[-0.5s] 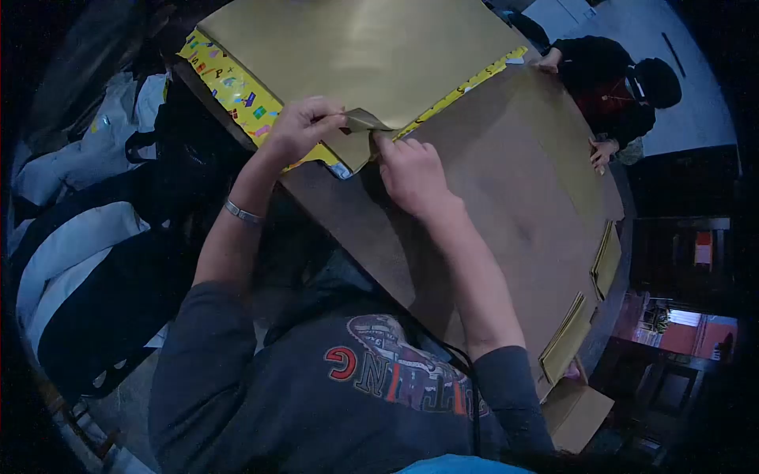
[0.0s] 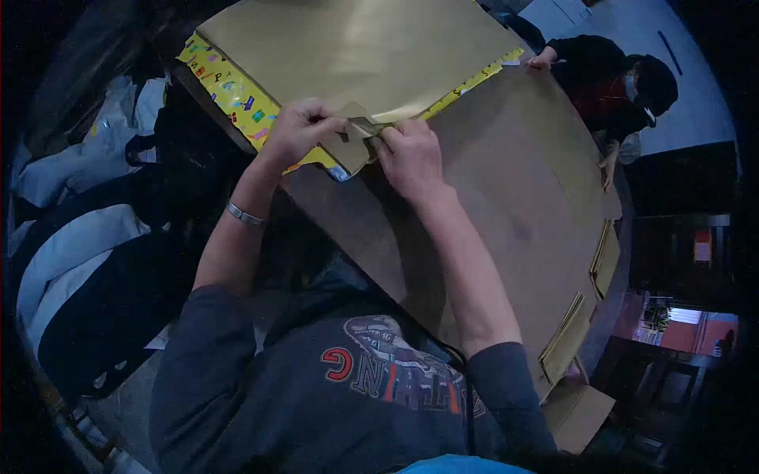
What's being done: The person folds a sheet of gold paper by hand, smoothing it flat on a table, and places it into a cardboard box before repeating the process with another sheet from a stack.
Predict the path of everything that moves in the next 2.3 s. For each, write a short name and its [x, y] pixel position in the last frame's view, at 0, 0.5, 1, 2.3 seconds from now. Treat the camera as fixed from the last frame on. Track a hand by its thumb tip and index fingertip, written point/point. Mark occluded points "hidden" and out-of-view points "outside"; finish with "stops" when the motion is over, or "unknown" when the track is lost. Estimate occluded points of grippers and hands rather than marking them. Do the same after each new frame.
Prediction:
left hand: [342, 120]/[341, 123] [327, 119]/[335, 116] [342, 125]/[336, 127] [322, 109]/[324, 108]

